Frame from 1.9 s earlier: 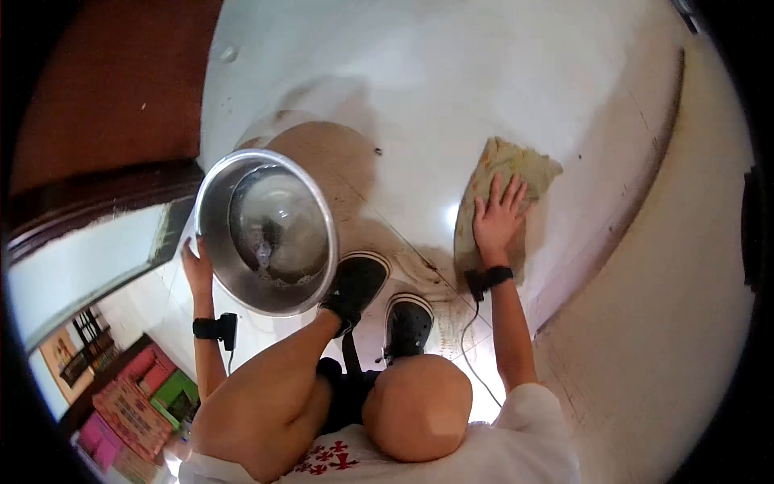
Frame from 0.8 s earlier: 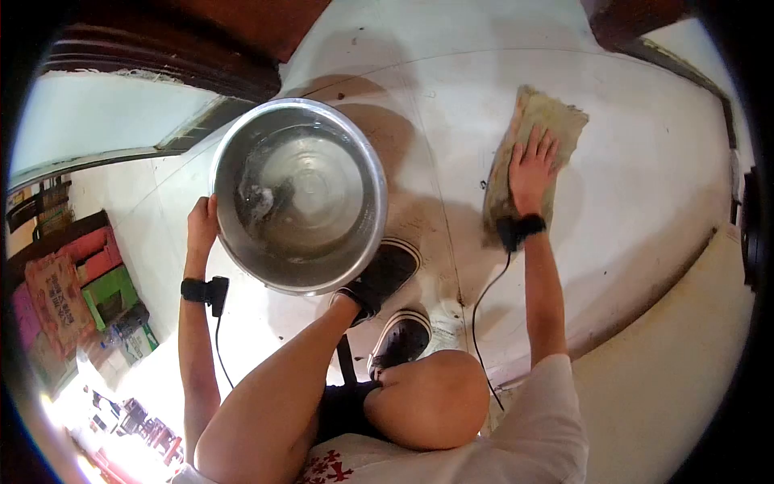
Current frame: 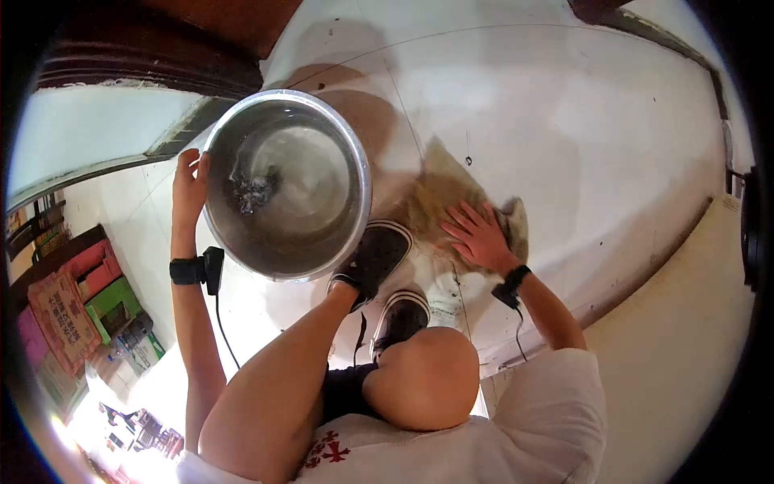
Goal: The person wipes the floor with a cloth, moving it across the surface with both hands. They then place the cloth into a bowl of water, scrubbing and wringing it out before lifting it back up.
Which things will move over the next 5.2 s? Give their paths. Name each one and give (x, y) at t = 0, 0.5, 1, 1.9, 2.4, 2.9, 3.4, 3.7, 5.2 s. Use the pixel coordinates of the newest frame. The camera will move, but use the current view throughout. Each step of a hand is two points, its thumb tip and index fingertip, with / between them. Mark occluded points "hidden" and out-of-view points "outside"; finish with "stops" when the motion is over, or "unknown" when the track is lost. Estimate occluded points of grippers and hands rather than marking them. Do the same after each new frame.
olive-beige cleaning cloth: (462, 212) (487, 128) (513, 279) (557, 282) (534, 238) (519, 249) (510, 325) (385, 290) (313, 205)
left hand: (204, 157)/(197, 151) (236, 107)/(232, 100) (382, 94)/(380, 79) (475, 139)/(478, 124) (204, 198)/(205, 183) (249, 216)/(250, 209) (237, 205)/(241, 197) (232, 190)/(238, 173) (268, 194)/(281, 176)
right hand: (455, 241)/(445, 217) (452, 121)/(456, 93) (492, 287)/(507, 271) (549, 261)/(572, 254) (520, 225)/(531, 204) (503, 255)/(506, 235) (538, 313)/(542, 310) (404, 352)/(442, 292) (339, 186)/(341, 177)

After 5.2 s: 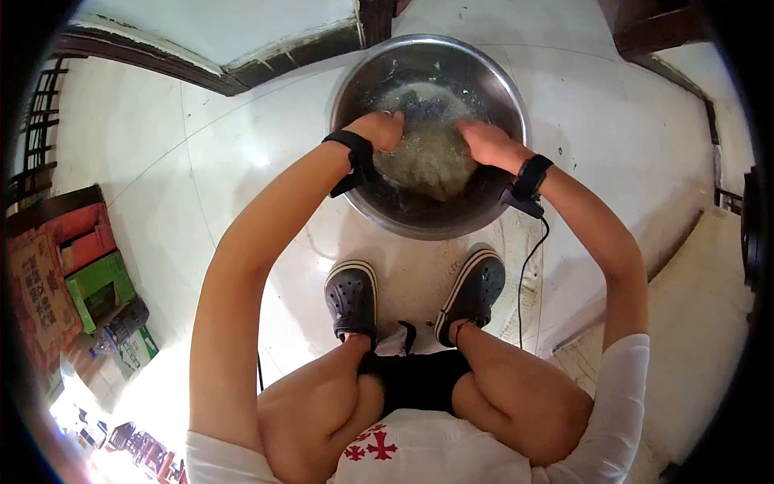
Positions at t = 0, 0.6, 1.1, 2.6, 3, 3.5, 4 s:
olive-beige cleaning cloth: (432, 157) (449, 126) (428, 137) (472, 112) (447, 138) (442, 133) (448, 118)
left hand: (386, 138)/(393, 126) (381, 112)/(364, 106) (397, 152)/(389, 149) (391, 87)/(393, 82) (428, 122)/(440, 121) (432, 137)/(436, 123) (381, 110)/(397, 105)
right hand: (464, 141)/(463, 134) (511, 119)/(521, 117) (452, 142)/(446, 128) (542, 108)/(516, 85) (484, 128)/(457, 106) (462, 137)/(454, 122) (483, 125)/(503, 120)

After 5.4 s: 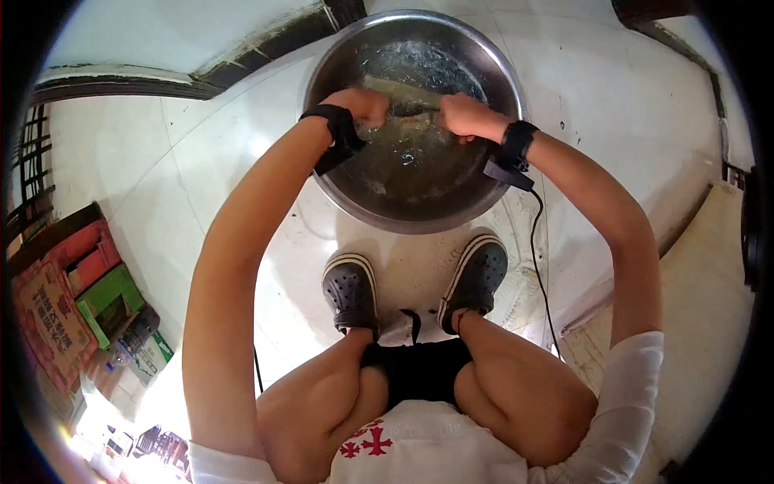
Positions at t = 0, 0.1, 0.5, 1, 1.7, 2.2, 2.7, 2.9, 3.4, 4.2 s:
olive-beige cleaning cloth: (411, 111) (413, 113) (430, 89) (417, 98) (408, 129) (423, 129) (411, 130) (412, 122) (408, 97) (402, 126)
left hand: (366, 124)/(365, 117) (369, 121)/(370, 112) (371, 76)/(366, 67) (358, 84)/(356, 77) (360, 114)/(360, 105) (387, 143)/(398, 111) (390, 139)/(397, 112) (384, 138)/(395, 115) (386, 94)/(388, 81) (381, 113)/(363, 118)
right hand: (440, 119)/(452, 124) (442, 108)/(457, 114) (498, 85)/(509, 89) (491, 94)/(495, 81) (450, 128)/(462, 122) (438, 115)/(448, 100) (430, 130)/(424, 113) (441, 120)/(441, 112) (442, 100)/(433, 92) (428, 115)/(438, 115)

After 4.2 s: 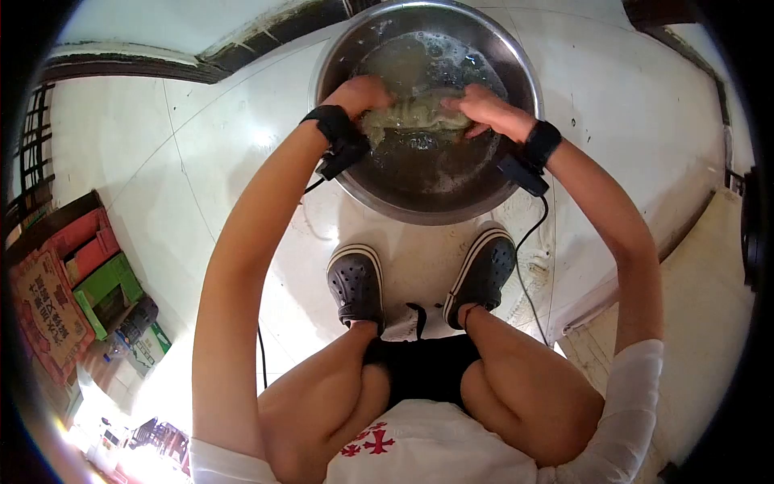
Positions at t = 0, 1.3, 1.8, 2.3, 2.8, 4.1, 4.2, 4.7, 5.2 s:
olive-beige cleaning cloth: (415, 115) (458, 83) (425, 81) (420, 89) (438, 97) (435, 110) (442, 101) (424, 110) (442, 115)
left hand: (394, 100)/(374, 105) (464, 114)/(473, 44) (442, 51)/(457, 44) (419, 36)/(424, 48) (429, 36)/(444, 44) (405, 109)/(387, 113) (424, 93)/(402, 126) (441, 89)/(449, 92) (440, 133)/(454, 141)
right hand: (443, 105)/(451, 105) (466, 51)/(448, 56) (423, 122)/(435, 64) (412, 126)/(412, 99) (426, 127)/(418, 118) (446, 99)/(460, 108) (455, 80)/(464, 92) (477, 109)/(471, 87) (454, 117)/(453, 74)

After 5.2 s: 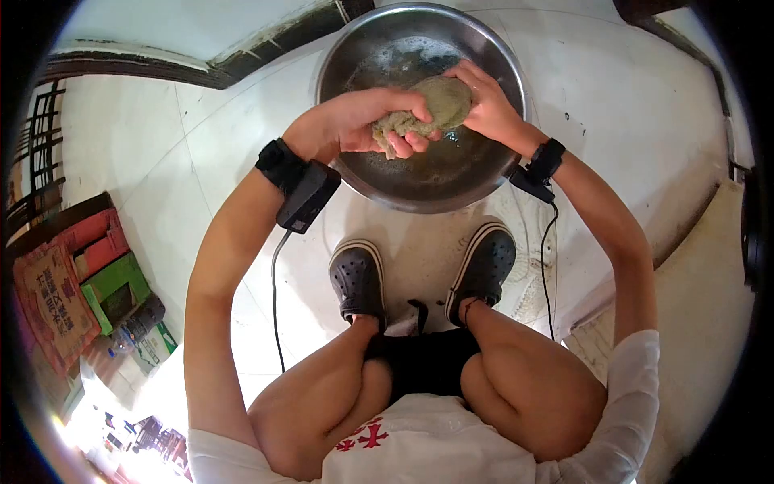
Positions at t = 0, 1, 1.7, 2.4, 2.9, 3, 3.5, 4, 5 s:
olive-beige cleaning cloth: (429, 106) (432, 128) (415, 118) (424, 108) (437, 73) (438, 73) (432, 94) (447, 93) (425, 107)
left hand: (424, 119)/(439, 128) (406, 142)/(411, 125) (408, 106)/(396, 122) (403, 121)/(394, 98) (408, 58)/(412, 70) (392, 40)/(419, 73) (430, 105)/(435, 110) (423, 117)/(420, 100) (401, 73)/(447, 86)
right hand: (443, 111)/(439, 70) (457, 150)/(465, 146) (430, 130)/(447, 132) (454, 115)/(459, 105) (482, 64)/(483, 41) (489, 62)/(487, 39) (481, 67)/(457, 47) (471, 97)/(471, 87) (457, 60)/(431, 43)

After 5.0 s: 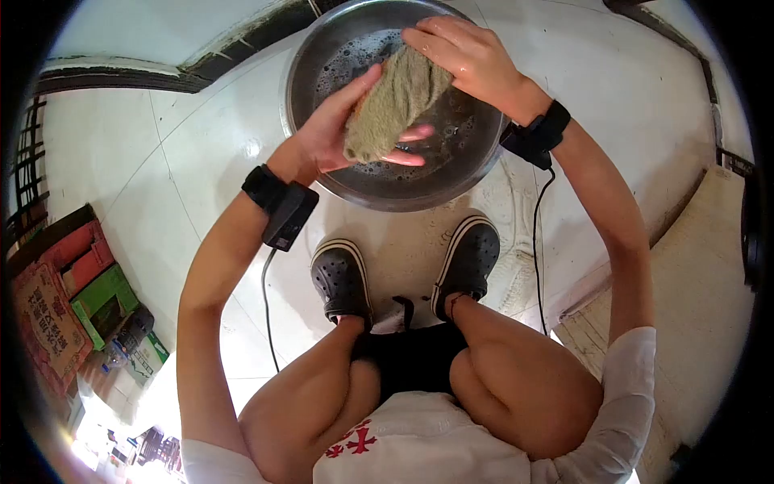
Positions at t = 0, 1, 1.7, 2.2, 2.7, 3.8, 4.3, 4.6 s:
olive-beige cleaning cloth: (397, 102) (395, 128) (381, 134) (358, 143) (358, 117) (399, 110) (382, 99) (378, 115)
left hand: (369, 67)/(420, 78) (378, 146)/(381, 122) (394, 81)/(431, 116) (396, 132)/(385, 136) (387, 89)/(392, 102) (412, 146)/(397, 136) (368, 106)/(363, 80) (357, 135)/(355, 100)
right hand: (430, 50)/(402, 33) (416, 138)/(419, 131) (413, 96)/(405, 85) (395, 112)/(388, 98) (405, 85)/(391, 68) (412, 96)/(395, 79) (400, 104)/(395, 95) (396, 129)/(388, 100)

